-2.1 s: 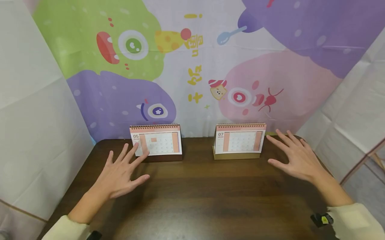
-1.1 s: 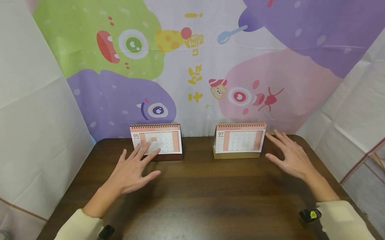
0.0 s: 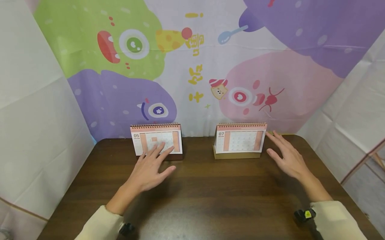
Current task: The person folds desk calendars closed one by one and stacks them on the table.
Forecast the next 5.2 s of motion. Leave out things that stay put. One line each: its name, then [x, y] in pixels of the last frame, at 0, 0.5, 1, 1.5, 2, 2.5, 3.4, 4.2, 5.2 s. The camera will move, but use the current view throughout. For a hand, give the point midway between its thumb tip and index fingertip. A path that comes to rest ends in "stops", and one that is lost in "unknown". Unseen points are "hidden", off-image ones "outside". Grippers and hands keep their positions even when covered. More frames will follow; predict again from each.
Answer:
left hand: [174, 155] [180, 154] [187, 152] [191, 152] [197, 151] unknown
right hand: [261, 140] [262, 138] [263, 135] [262, 133] [263, 132] [264, 131] [267, 129] [270, 128] [266, 127]

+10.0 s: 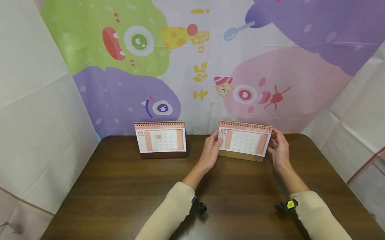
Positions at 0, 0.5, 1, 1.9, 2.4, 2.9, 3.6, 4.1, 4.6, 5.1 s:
left hand: [217, 134] [217, 133] [217, 132] [218, 132] [222, 136] [224, 137] [225, 138] [224, 139] stops
right hand: [268, 128] [268, 130] [269, 133] [271, 136] [267, 135] [265, 139] [264, 141] [263, 144] [263, 141] [261, 144]

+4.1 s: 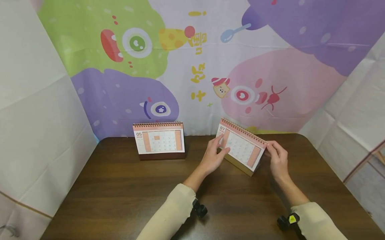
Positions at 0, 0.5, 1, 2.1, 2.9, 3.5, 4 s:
left hand: [222, 140] [219, 137] [220, 138] [220, 138] [222, 134] [229, 134] [234, 135]
right hand: [260, 144] [260, 141] [259, 144] [257, 148] [258, 144] [261, 149] [266, 150]

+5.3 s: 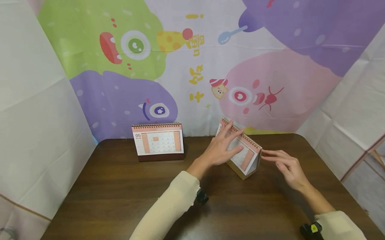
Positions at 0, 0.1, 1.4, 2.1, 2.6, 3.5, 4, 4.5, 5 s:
left hand: [239, 137] [239, 137] [239, 137] [238, 137] [239, 138] [238, 139] [234, 133] [223, 120] [213, 113]
right hand: [262, 156] [262, 156] [268, 151] [269, 143] [267, 137] [263, 134] [265, 133] [260, 136] [251, 144]

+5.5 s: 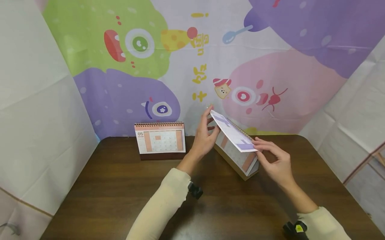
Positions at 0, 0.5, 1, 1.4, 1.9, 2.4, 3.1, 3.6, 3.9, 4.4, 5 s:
left hand: [212, 116] [207, 124] [204, 129] [206, 134] [212, 137] [219, 133] [225, 129] [229, 129] [232, 129] stops
right hand: [250, 148] [249, 151] [248, 154] [249, 156] [250, 156] [257, 151] [263, 155] [263, 159] stops

